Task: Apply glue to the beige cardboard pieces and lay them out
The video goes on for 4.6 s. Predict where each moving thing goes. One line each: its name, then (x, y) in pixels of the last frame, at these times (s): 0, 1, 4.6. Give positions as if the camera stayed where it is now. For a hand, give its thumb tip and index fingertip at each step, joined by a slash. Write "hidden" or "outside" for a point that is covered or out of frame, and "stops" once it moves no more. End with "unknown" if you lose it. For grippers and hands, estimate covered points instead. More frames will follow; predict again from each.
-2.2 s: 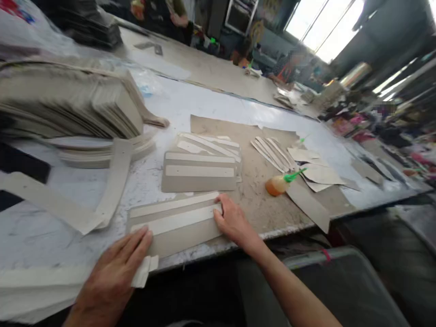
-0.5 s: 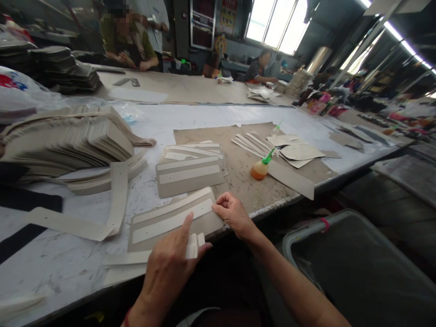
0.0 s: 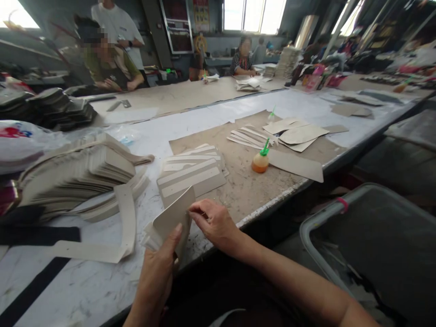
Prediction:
beige cardboard panel with two white strips: (174, 223) (177, 225) (179, 209)
bundle of white cardboard strips: (153, 243) (155, 252) (130, 232)
left hand: (179, 222)/(174, 213) (187, 228)/(182, 216) (154, 207)/(150, 216)
right hand: (191, 215)/(188, 214) (198, 205)/(194, 215) (208, 183)/(204, 182)

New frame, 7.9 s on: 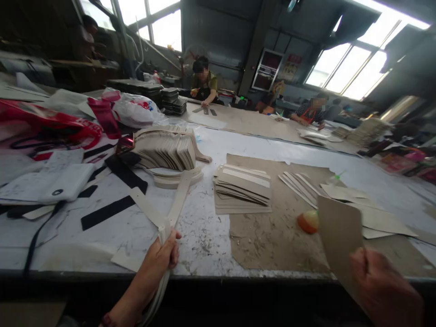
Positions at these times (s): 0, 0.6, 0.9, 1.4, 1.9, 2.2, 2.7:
bundle of white cardboard strips: (162, 277) (127, 304) (138, 311) (146, 325) (166, 290) (167, 293) (141, 273)
beige cardboard panel: (313, 247) (224, 241) (218, 242) stops
white cardboard strip: hidden hidden hidden hidden hidden (182, 280) (270, 261)
left hand: (179, 230)/(179, 239) (157, 251)/(165, 260) (172, 267)/(164, 294) (170, 283)/(181, 273) (180, 271)/(185, 259) (179, 268)/(187, 257) (175, 248)/(184, 234)

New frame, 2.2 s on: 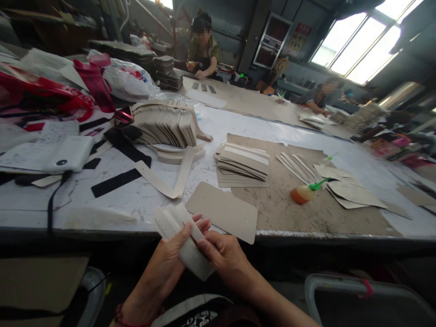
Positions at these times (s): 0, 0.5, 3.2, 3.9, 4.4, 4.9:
bundle of white cardboard strips: (184, 242) (157, 231) (144, 246) (165, 239) (163, 234) (173, 233)
white cardboard strip: (196, 233) (267, 222) hidden hidden hidden (201, 231)
left hand: (192, 224)/(197, 218) (184, 212)/(191, 202) (174, 238)/(179, 244) (187, 241)/(189, 251) (183, 241)/(181, 253) (182, 236)/(189, 243)
right hand: (202, 241)/(205, 255) (265, 235)/(262, 242) unknown

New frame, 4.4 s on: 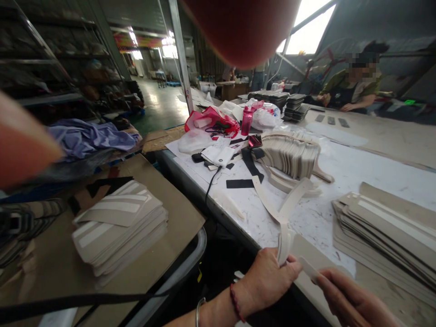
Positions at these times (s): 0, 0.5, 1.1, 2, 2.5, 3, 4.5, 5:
bundle of white cardboard strips: (283, 247) (288, 253) (266, 242) (271, 237) (272, 234) (274, 235) hidden hidden
white cardboard strip: hidden (315, 277) (374, 286) (350, 272) (353, 274) (355, 274) (340, 266) (341, 266)
left hand: (304, 270)/(299, 280) (300, 264)/(301, 277) (290, 248)/(308, 254) (295, 245)/(308, 251) (297, 245)/(311, 252) (298, 243)/(311, 248) unknown

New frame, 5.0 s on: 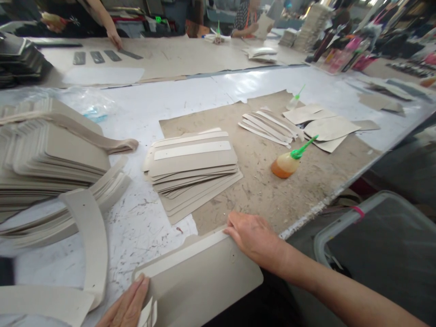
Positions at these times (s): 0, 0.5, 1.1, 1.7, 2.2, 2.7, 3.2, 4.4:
bundle of white cardboard strips: hidden (145, 323) outside outside outside outside outside outside
white cardboard strip: (185, 253) (186, 253) (193, 250) (190, 251) (191, 252) (193, 247) (195, 245) (189, 261)
white cardboard strip with holes: (41, 303) (41, 303) (41, 303) (41, 303) (41, 303) (41, 303) (41, 303) outside
right hand: (229, 229)/(231, 231) (229, 229)/(232, 220) (239, 242)/(233, 227) (246, 250)/(234, 242) (247, 248)/(236, 242) (246, 247)/(237, 241) (246, 248)/(239, 240) outside

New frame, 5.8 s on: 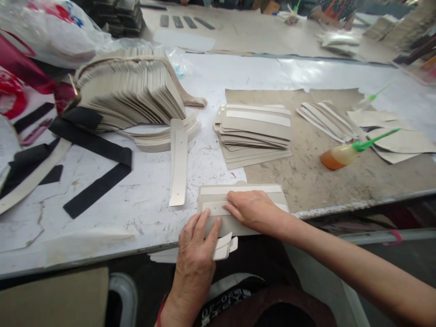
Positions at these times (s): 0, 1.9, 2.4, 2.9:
bundle of white cardboard strips: (194, 252) (223, 231) hidden hidden
left hand: (201, 242)/(219, 222) (203, 226)/(226, 205) unknown
right hand: (226, 207)/(232, 206) (281, 206)/(281, 200) (280, 204)/(277, 197) (279, 206)/(277, 197)

